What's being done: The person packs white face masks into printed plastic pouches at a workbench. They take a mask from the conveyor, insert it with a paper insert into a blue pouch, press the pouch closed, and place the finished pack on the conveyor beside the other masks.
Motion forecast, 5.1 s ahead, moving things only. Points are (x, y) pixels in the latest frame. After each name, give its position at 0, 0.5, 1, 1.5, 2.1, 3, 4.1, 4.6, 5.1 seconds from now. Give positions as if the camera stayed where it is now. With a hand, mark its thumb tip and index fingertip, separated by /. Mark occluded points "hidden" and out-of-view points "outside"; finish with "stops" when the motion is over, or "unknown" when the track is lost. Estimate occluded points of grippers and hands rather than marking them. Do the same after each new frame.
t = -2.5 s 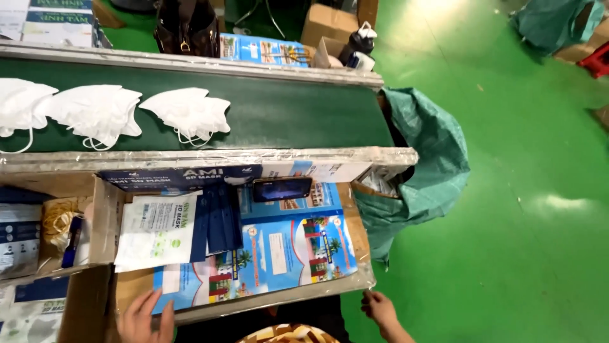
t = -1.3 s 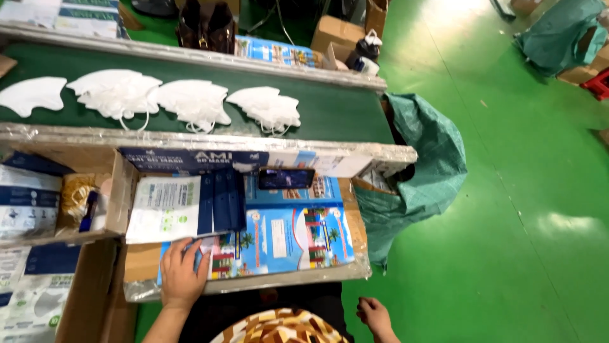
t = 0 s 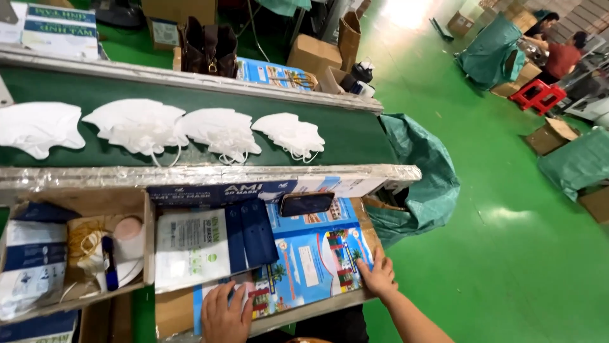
stack of white face masks: (290, 133) (290, 133) (290, 133) (290, 133) (297, 126) (323, 254) (326, 257) (347, 240) (326, 253)
blue and white printed pouch: (200, 246) (200, 246) (200, 246) (200, 246) (200, 246) (200, 246) (200, 246) (200, 246) (215, 236)
left hand: (250, 299)/(242, 286) (243, 278)/(238, 265) (253, 274)/(247, 261) (261, 274)/(251, 260) (326, 143)/(320, 121) (329, 261)/(332, 217) (331, 259)/(341, 231) (246, 234)/(240, 228) (245, 228)/(237, 225)
right hand: (358, 262)/(380, 248) (360, 280)/(383, 261) (373, 277)/(390, 257) (372, 265)/(383, 244) (339, 249)/(344, 232) (337, 255)/(342, 228) (333, 256)/(331, 243) (355, 240)/(351, 238) (344, 252)/(342, 235)

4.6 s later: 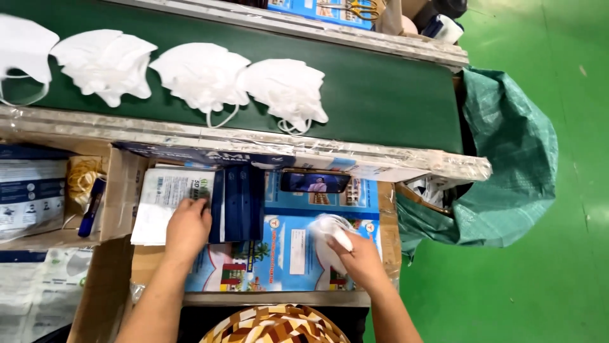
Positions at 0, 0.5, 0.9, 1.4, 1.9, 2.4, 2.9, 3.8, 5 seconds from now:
stack of white face masks: (331, 232) (303, 241) (265, 259) (297, 245) hidden hidden hidden hidden hidden
stack of white face masks: (285, 91) (285, 91) (285, 91) (285, 91) (285, 91) (285, 91) (285, 91) (323, 209) (347, 249)
blue and white printed pouch: (177, 205) (180, 201) (252, 205) (261, 231) (292, 267) (304, 261) (314, 233) (467, 96) (467, 96)
blue and white printed pouch: hidden hidden (206, 201) (206, 201) (206, 201) (206, 201) (206, 201) (206, 201) (181, 204)
left hand: (207, 209)/(205, 199) (210, 201)/(204, 195) (260, 259)/(256, 247) (276, 253)/(274, 246) (282, 240)/(280, 241) (286, 258)/(288, 247) (287, 209)/(284, 193) (280, 222)/(274, 189) (227, 205)/(223, 191)
right hand: (329, 244)/(328, 237) (311, 255)/(314, 234) (272, 265)/(280, 239) (286, 264)/(280, 252) (289, 277)/(283, 263) (296, 256)/(293, 248) (344, 233)/(338, 234) (321, 228)/(325, 208) (326, 237)/(324, 226)

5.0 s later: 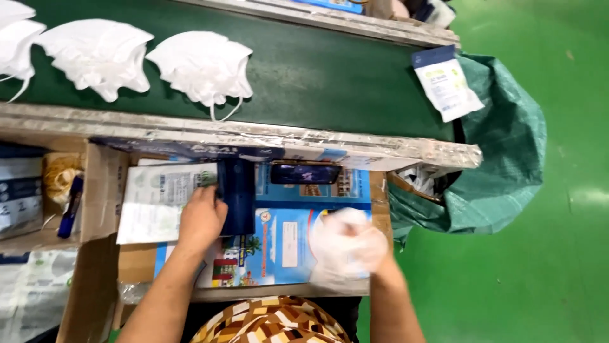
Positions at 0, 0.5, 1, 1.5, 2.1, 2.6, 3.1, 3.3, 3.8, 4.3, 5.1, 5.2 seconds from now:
stack of white face masks: (344, 248) (264, 264) (289, 238) hidden hidden hidden hidden hidden hidden hidden hidden hidden
stack of white face masks: (203, 67) (203, 67) (203, 67) (203, 67) (203, 67) (203, 67) (302, 73) (286, 181) (297, 244) (294, 247) (332, 233) (313, 223)
blue and white printed pouch: (173, 203) (211, 198) (246, 229) (270, 273) (280, 270) (372, 161) (471, 126) hidden hidden hidden hidden hidden
blue and white printed pouch: hidden hidden (207, 197) (207, 197) (207, 197) (207, 197) (207, 197) (207, 197) (207, 197) (207, 197) (181, 203) (181, 200)
left hand: (222, 201)/(217, 187) (243, 229)/(239, 225) (269, 246)/(263, 245) (271, 238)/(269, 235) (273, 255)/(273, 247) (287, 147)/(279, 116) (296, 94)/(299, 74) (265, 193)/(268, 176) (279, 272)/(284, 218) (278, 257)/(290, 210) (230, 205)/(224, 188) (225, 201)/(218, 188)
right hand: (323, 231)/(321, 220) (275, 270)/(275, 246) (280, 257)/(275, 245) (278, 269)/(274, 261) (285, 252)/(283, 248) (375, 208)/(364, 198) (301, 260)/(293, 249) (325, 236)/(318, 217) (301, 256)/(311, 225) (289, 262)/(298, 231) (330, 238)/(331, 232) (318, 240)/(321, 225)

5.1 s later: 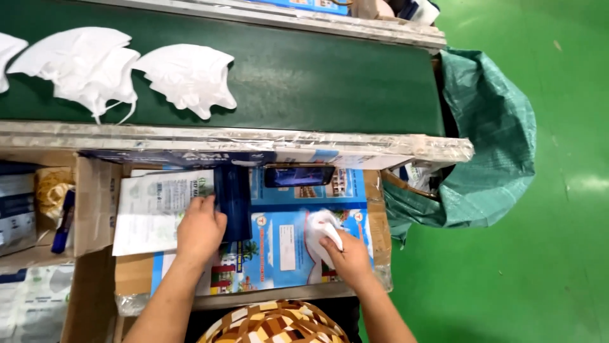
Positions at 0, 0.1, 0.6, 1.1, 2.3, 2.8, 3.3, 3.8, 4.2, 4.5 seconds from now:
stack of white face masks: (324, 235) (303, 226) (259, 247) (283, 244) hidden hidden hidden hidden hidden hidden
stack of white face masks: (188, 76) (188, 76) (188, 76) (188, 76) (188, 76) (188, 76) (279, 73) (292, 238) (295, 255) (297, 255)
blue and white printed pouch: (167, 211) (168, 207) (233, 205) (242, 227) (296, 272) (340, 180) (443, 82) stops
left hand: (220, 211)/(214, 193) (216, 207)/(208, 194) (254, 246)/(249, 242) (261, 247)/(258, 235) (267, 261)/(268, 251) (265, 181)/(257, 156) (283, 96)/(287, 74) (278, 257)/(269, 221) (276, 264)/(291, 226) (276, 259)/(286, 232)
right hand: (321, 240)/(323, 234) (310, 243)/(312, 228) (273, 256)/(278, 230) (273, 261)/(267, 252) (281, 259)/(280, 254) (348, 210)/(337, 210) (301, 255)/(293, 246) (306, 249)/(308, 228) (284, 271)/(293, 240) (289, 263)/(288, 240)

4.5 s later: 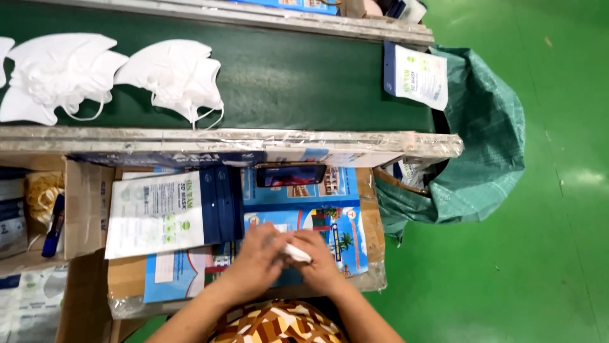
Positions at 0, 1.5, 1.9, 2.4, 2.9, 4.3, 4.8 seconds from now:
stack of white face masks: (295, 252) (279, 242) (271, 248) hidden hidden hidden hidden
stack of white face masks: (174, 76) (174, 76) (174, 76) (174, 76) (174, 76) (282, 227) (282, 241)
blue and white printed pouch: (164, 212) (238, 232) (273, 264) (295, 257) (293, 263) (419, 85) (419, 85)
left hand: (274, 256)/(283, 229) (264, 253)/(259, 251) (245, 236)/(242, 234) (263, 253)/(263, 242) (261, 256)/(260, 245) (247, 236)/(234, 189) (270, 253)/(284, 214)
right hand: (287, 260)/(285, 237) (271, 264)/(265, 256) (277, 266)/(271, 253) (282, 261)/(284, 235) (282, 259)/(289, 258) (295, 234)/(301, 211) (275, 262)/(282, 224)

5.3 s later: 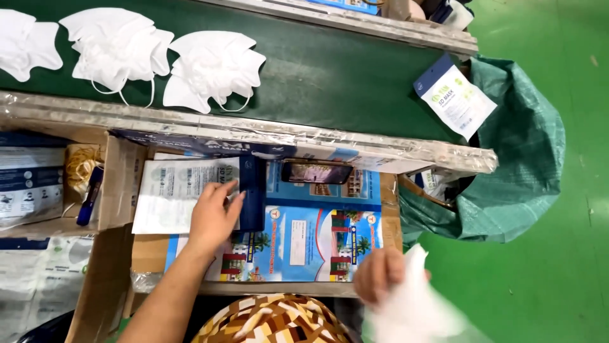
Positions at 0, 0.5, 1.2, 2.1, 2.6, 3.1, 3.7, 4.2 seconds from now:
stack of white face masks: (417, 305) (293, 240) (289, 238) hidden hidden hidden hidden hidden
stack of white face masks: (213, 70) (213, 70) (213, 70) (213, 70) (213, 70) (213, 70) (252, 71) (292, 165)
blue and white printed pouch: (195, 195) (207, 192) (251, 215) (290, 262) (287, 246) (471, 99) (471, 99) hidden
left hand: (245, 201)/(238, 184) (239, 192)/(233, 191) (273, 237)/(267, 236) (275, 251)/(276, 238) (249, 248)/(243, 224) (153, 217)/(168, 204) (275, 105)/(253, 58) (276, 176)/(283, 165)
right hand: (348, 255)/(337, 243) (302, 255)/(296, 238) (282, 251)/(277, 238) (290, 260)/(293, 237) (326, 235)/(327, 233) (313, 225)/(309, 219) (298, 243)/(299, 237) (330, 215)/(329, 189)

